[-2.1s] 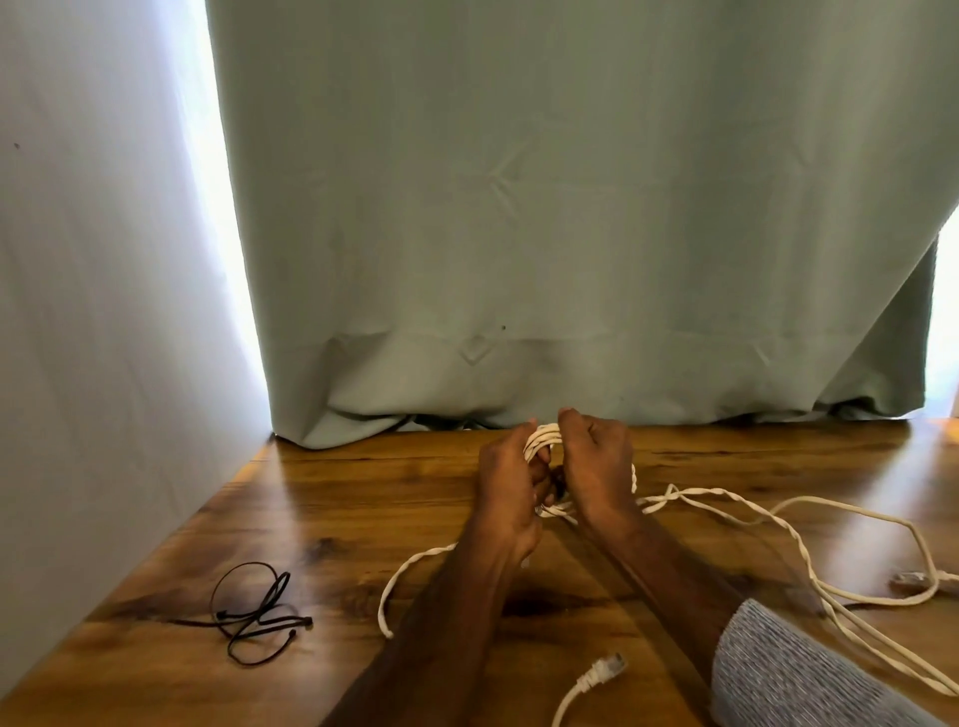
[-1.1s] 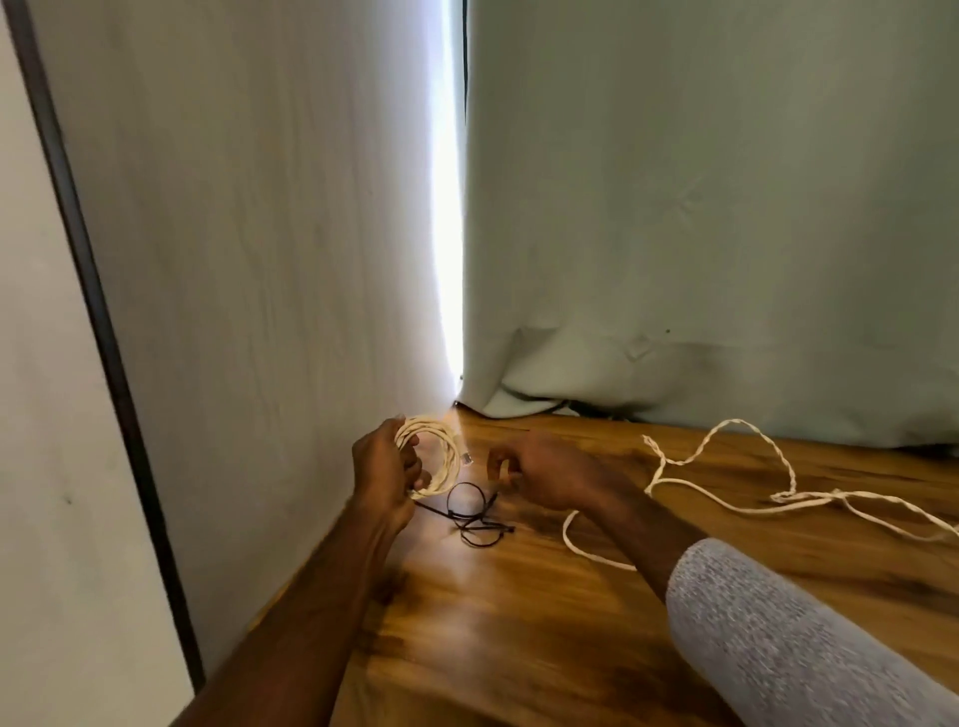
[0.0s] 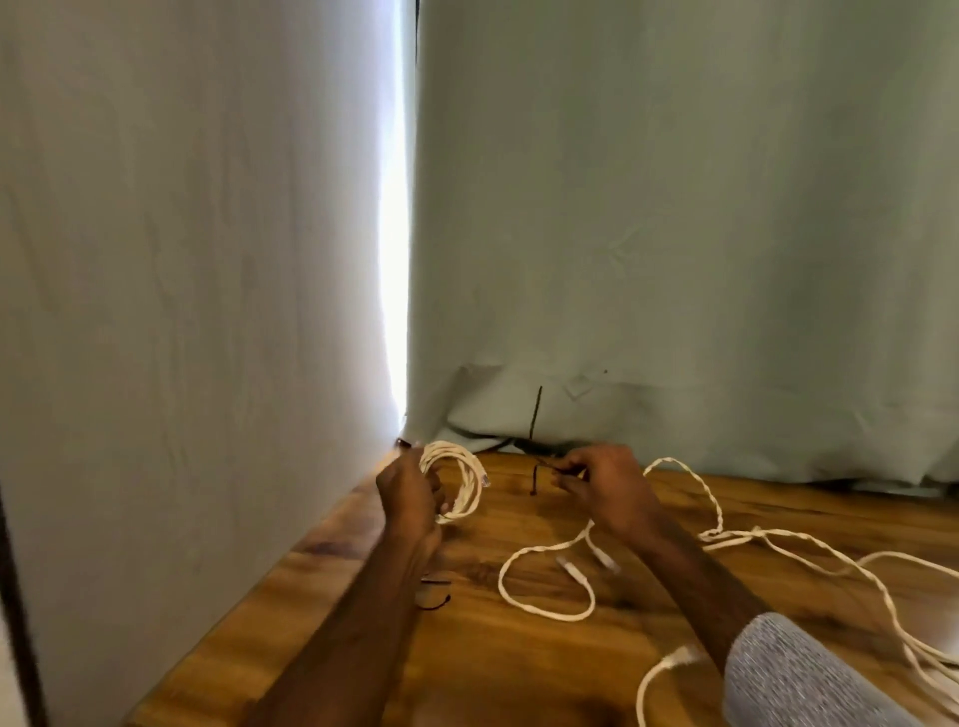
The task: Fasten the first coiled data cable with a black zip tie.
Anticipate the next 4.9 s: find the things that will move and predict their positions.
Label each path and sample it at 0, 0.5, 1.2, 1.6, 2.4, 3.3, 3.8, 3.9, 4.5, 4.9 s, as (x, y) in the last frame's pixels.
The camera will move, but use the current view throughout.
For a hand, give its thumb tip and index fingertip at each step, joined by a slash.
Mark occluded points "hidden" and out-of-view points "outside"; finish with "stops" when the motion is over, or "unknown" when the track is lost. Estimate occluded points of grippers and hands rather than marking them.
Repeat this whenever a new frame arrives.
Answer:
coiled white data cable: (454, 481) (560, 487) (562, 494) (569, 488) (558, 474) (613, 509) (609, 521) (607, 521) (584, 480) (588, 482)
black zip tie: (542, 459) (593, 482) (583, 487) (574, 484) (570, 493) (606, 453) (653, 445) (632, 430) (575, 440) (589, 438)
left hand: (426, 446)/(443, 455) (537, 450)/(549, 460) (565, 470)/(568, 474) (572, 461)/(569, 460) (524, 451)/(541, 459) (605, 461)/(610, 483) (612, 476)/(624, 496) (604, 474)/(618, 495) (569, 455)/(583, 470) (575, 457)/(590, 472)
right hand: (553, 477)/(553, 471) (591, 493)/(588, 496) (600, 491)/(596, 493) (596, 462)/(591, 469) (583, 491)/(598, 521) (611, 443)/(603, 451) (678, 417)/(673, 417) (648, 425)/(646, 424) (578, 493)/(576, 509) (604, 493)/(591, 498)

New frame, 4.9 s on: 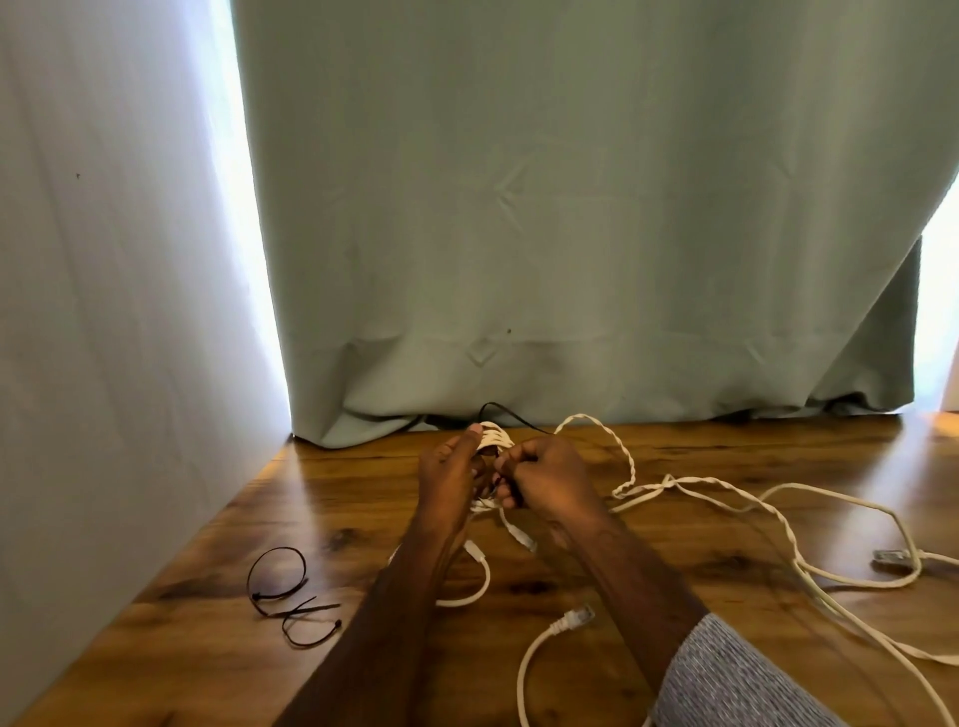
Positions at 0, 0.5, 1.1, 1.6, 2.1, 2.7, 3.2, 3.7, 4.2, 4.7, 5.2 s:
coiled white data cable: (493, 457) (500, 458) (503, 468) (509, 475) (510, 480) (511, 508) (521, 498) (538, 498) (516, 487) (513, 498) (505, 492)
black zip tie: (491, 408) (509, 413) (500, 415) (504, 450) (508, 435) (503, 444) (497, 436) (511, 424) (502, 451) (494, 454) (484, 457)
left hand: (478, 432)/(494, 446) (487, 433)/(506, 450) (492, 424)/(508, 447) (496, 426)/(518, 452) (495, 432)/(514, 453) (498, 448)/(514, 460) (493, 437)/(512, 446) (526, 446)/(528, 440) (496, 438)/(497, 442) (488, 434)/(496, 446) (484, 439)/(497, 454)
right hand: (510, 468)/(496, 476) (507, 456)/(495, 468) (500, 424)/(532, 424) (521, 434)/(510, 453) (503, 471)/(503, 432) (498, 479)/(483, 462) (496, 447)/(499, 438) (508, 429)/(514, 434) (531, 432)/(522, 427) (501, 445)/(499, 465) (495, 444)/(491, 463)

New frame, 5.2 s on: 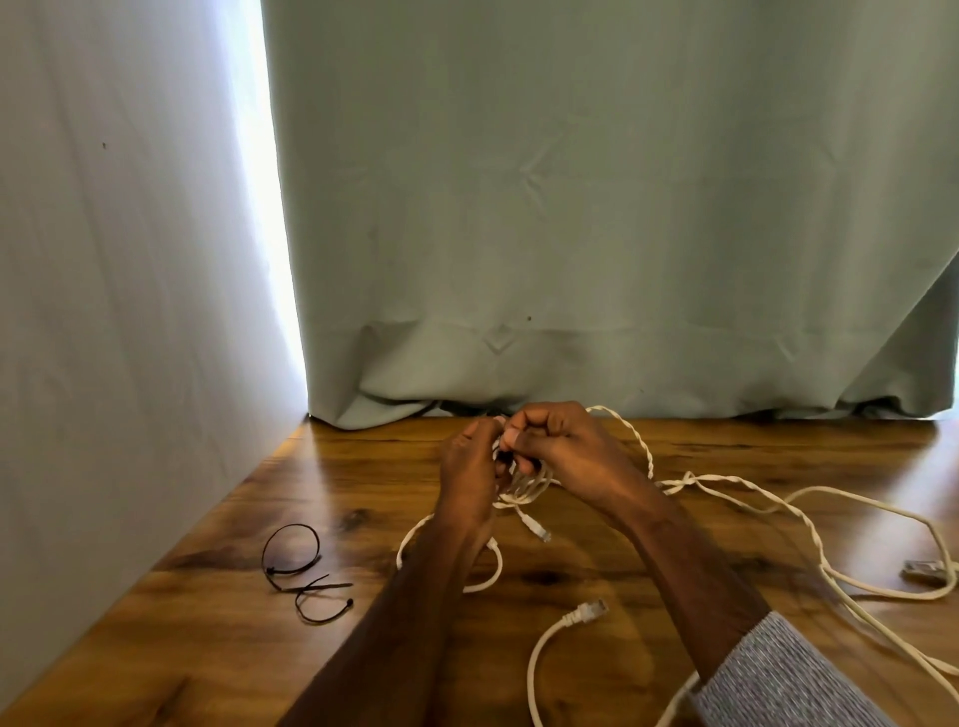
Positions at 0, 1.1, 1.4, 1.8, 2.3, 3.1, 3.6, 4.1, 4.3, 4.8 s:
coiled white data cable: (520, 481) (501, 477) (497, 468) (499, 463) (526, 472) (546, 500) (539, 497) (535, 499) (531, 497) (507, 489)
black zip tie: (501, 445) (494, 436) (491, 440) (494, 438) (513, 445) (546, 438) (542, 435) (528, 438) (520, 433) (497, 451)
left hand: (501, 427)/(514, 442) (480, 429)/(490, 440) (477, 423)/(488, 435) (486, 424)/(505, 430) (507, 422)/(520, 433) (539, 442)/(549, 461) (533, 436)/(547, 450) (527, 437)/(541, 451) (514, 432)/(531, 446) (493, 436)/(507, 448)
right hand: (512, 433)/(508, 451) (504, 441)/(492, 447) (504, 470)/(496, 465) (503, 451)/(488, 447) (538, 413)/(529, 432) (541, 390)/(533, 403) (544, 415)/(538, 423) (526, 418)/(522, 423) (515, 423)/(512, 430) (503, 463)/(488, 457)

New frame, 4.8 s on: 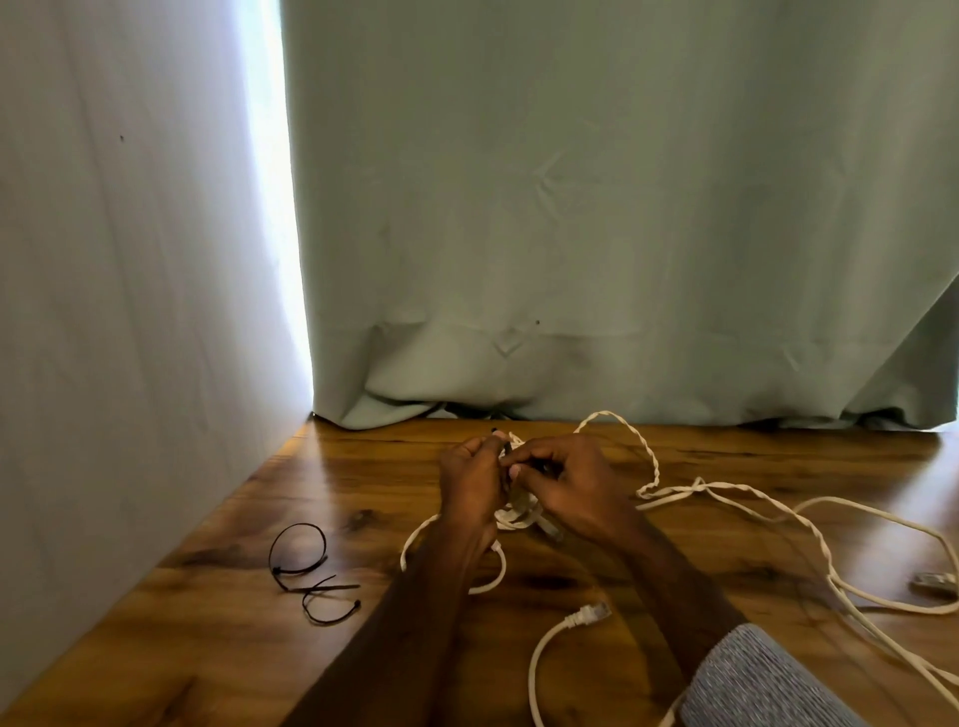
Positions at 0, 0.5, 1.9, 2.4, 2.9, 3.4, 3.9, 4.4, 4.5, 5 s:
coiled white data cable: (514, 492) (505, 480) (521, 478) (522, 483) (546, 489) (545, 495) (563, 512) (558, 498) (558, 498) (567, 501)
black zip tie: (505, 453) (498, 451) (512, 438) (512, 442) (540, 451) (541, 454) (567, 472) (559, 455) stops
left hand: (501, 438)/(515, 450) (483, 429)/(495, 441) (506, 425)/(520, 428) (504, 426)/(518, 434) (534, 430)/(549, 437) (533, 429)/(546, 439) (566, 453)/(572, 457) (552, 438)/(559, 443) (552, 435)/(561, 441) (554, 440)/(566, 459)
right hand: (512, 465)/(496, 459) (511, 474)/(503, 473) (537, 462)/(518, 446) (535, 435)/(538, 418) (548, 438)/(534, 444) (549, 452)/(544, 462) (563, 445)/(555, 440) (564, 414)/(559, 414) stops

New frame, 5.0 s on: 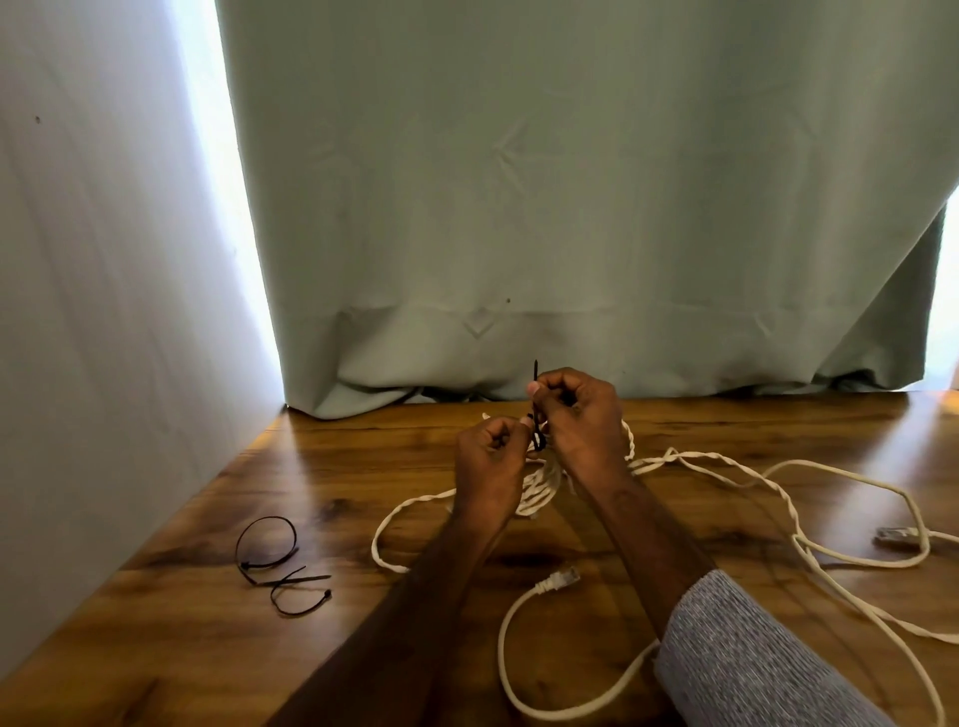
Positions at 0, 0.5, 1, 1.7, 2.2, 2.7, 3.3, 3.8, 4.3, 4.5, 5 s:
coiled white data cable: (539, 480) (528, 492) (488, 475) (486, 460) (489, 454) (483, 467) (494, 469) (504, 461) (504, 478) (510, 478) (531, 469)
black zip tie: (536, 430) (523, 440) (477, 427) (490, 432) (490, 430) (481, 434) (499, 438) (506, 436) (507, 444) (508, 447) (526, 456)
left hand: (525, 419)/(538, 437) (517, 426)/(521, 453) (473, 423)/(485, 432) (478, 414)/(492, 430) (475, 415)/(488, 434) (470, 416)/(477, 437) (487, 419)/(497, 440) (494, 417)/(503, 437) (497, 427)/(509, 440) (496, 424)/(507, 440) (521, 439)/(532, 449)
right hand: (534, 385)/(530, 387) (515, 400)/(510, 404) (472, 449)/(469, 436) (496, 434)/(496, 430) (491, 439)/(503, 412) (488, 445)/(478, 435) (492, 451)/(502, 422) (500, 444)/(499, 432) (506, 456)/(497, 443) (527, 436)/(504, 434) (532, 445)/(530, 443)

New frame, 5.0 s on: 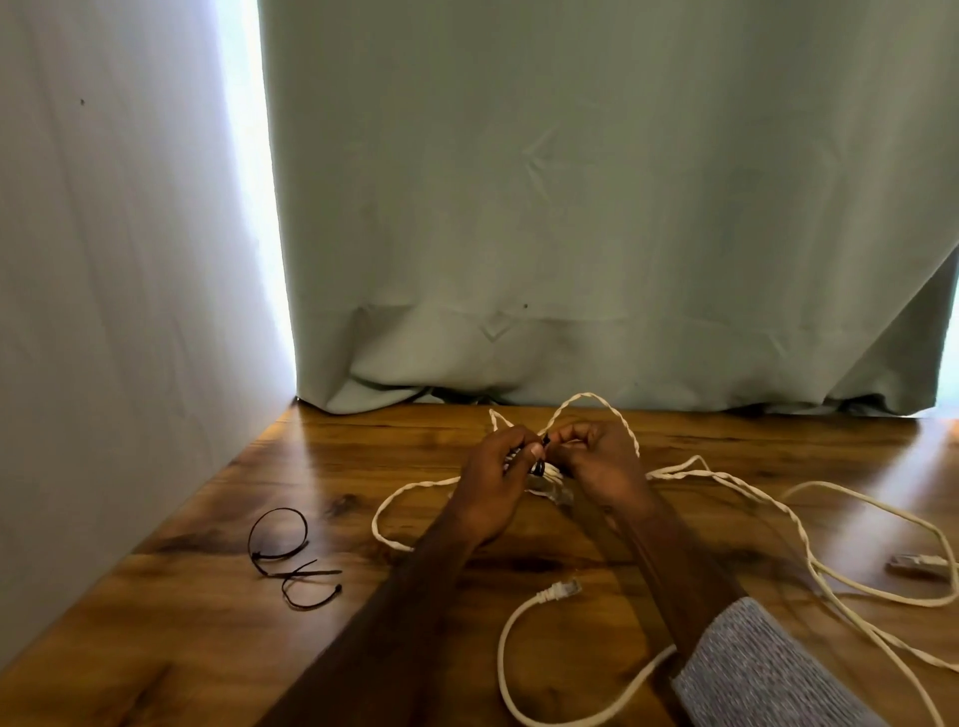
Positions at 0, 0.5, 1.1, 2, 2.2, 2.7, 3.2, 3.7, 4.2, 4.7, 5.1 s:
coiled white data cable: (542, 475) (539, 468) (528, 461) (521, 466) (519, 472) (526, 467) (530, 456) (538, 455) (540, 459) (542, 419) (529, 419)
black zip tie: (538, 462) (542, 446) (524, 430) (515, 437) (513, 442) (522, 445) (526, 441) (536, 431) (543, 433) (543, 408) (539, 411)
left hand: (534, 445)/(545, 455) (533, 435)/(538, 444) (514, 421)/(538, 423) (508, 433)/(524, 443) (508, 437)/(521, 446) (519, 432)/(521, 433) (521, 423)/(541, 415) (524, 420)/(550, 418) (539, 415)/(554, 427) (548, 418)/(543, 399) (548, 420)/(547, 395)
right hand: (545, 451)/(543, 449) (550, 438)/(540, 437) (533, 419)/(523, 414) (520, 433)/(512, 424) (517, 443)/(508, 428) (526, 429)/(520, 430) (538, 407)/(534, 407) (551, 397)/(544, 402) (551, 398)/(544, 404) (551, 387)/(545, 390) (547, 394)/(539, 394)

